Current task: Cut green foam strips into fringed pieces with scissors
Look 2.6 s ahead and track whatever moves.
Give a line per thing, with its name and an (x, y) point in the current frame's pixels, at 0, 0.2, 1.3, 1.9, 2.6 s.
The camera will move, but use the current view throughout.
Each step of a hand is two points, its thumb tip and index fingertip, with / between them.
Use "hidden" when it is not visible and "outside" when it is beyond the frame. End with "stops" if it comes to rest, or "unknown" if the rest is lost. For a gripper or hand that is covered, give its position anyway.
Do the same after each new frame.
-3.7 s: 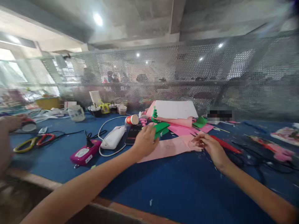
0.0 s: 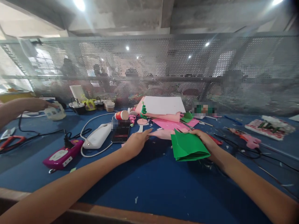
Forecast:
dark green folded sheet: hidden hidden (168, 129) (165, 134) (143, 118)
long pink sheet: (156, 134) (158, 133) hidden (145, 144) (151, 144)

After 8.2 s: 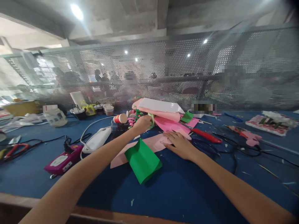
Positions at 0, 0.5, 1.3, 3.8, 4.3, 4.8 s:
dark green folded sheet: (143, 161) (143, 161) (159, 125) stops
light green foam piece: hidden (149, 121) (146, 118) (165, 136) (162, 133) (157, 131)
right hand: (163, 145)/(163, 134) (154, 160)/(155, 136) (164, 122)/(164, 119) unknown

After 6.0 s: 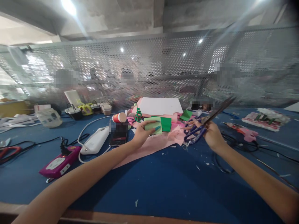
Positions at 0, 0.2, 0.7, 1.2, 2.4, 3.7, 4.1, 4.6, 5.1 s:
light green foam piece: (153, 126) (151, 122) (156, 124) (153, 111) (157, 105) (161, 108) stops
blue-handled scissors: (205, 123) (198, 124) (194, 122) hidden (175, 134) (176, 136) stops
left hand: (157, 129)/(156, 122) (155, 126)/(154, 118) (159, 128)/(157, 116) (158, 117)/(154, 103) (162, 112)/(157, 95) (165, 117)/(158, 97) stops
right hand: (193, 122)/(191, 122) (191, 122)/(186, 126) (201, 120)/(186, 125) unknown

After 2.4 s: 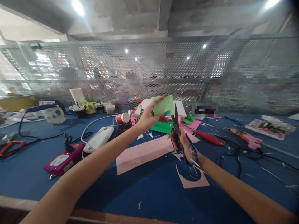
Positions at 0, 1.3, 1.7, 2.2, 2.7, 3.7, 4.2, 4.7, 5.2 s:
left hand: (168, 114)/(163, 97) (171, 119)/(164, 99) stops

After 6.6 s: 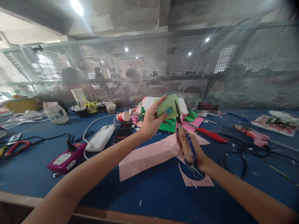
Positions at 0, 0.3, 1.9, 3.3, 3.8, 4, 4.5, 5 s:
light green foam piece: (168, 106) (168, 107) (171, 111) (172, 112) (172, 114) (172, 114) (151, 135) (151, 135)
blue-handled scissors: (184, 136) (184, 136) (186, 135) hidden (186, 135) (191, 133) (201, 129) (201, 134)
left hand: (169, 114)/(167, 96) (169, 114)/(167, 96) (174, 118)/(169, 100) (175, 119)/(171, 101) (175, 120)/(170, 102) (175, 119)/(170, 102) (156, 128)/(156, 121) (173, 137)/(172, 130)
right hand: (178, 131)/(175, 138) (178, 131)/(176, 139) (181, 129)/(179, 142) unknown

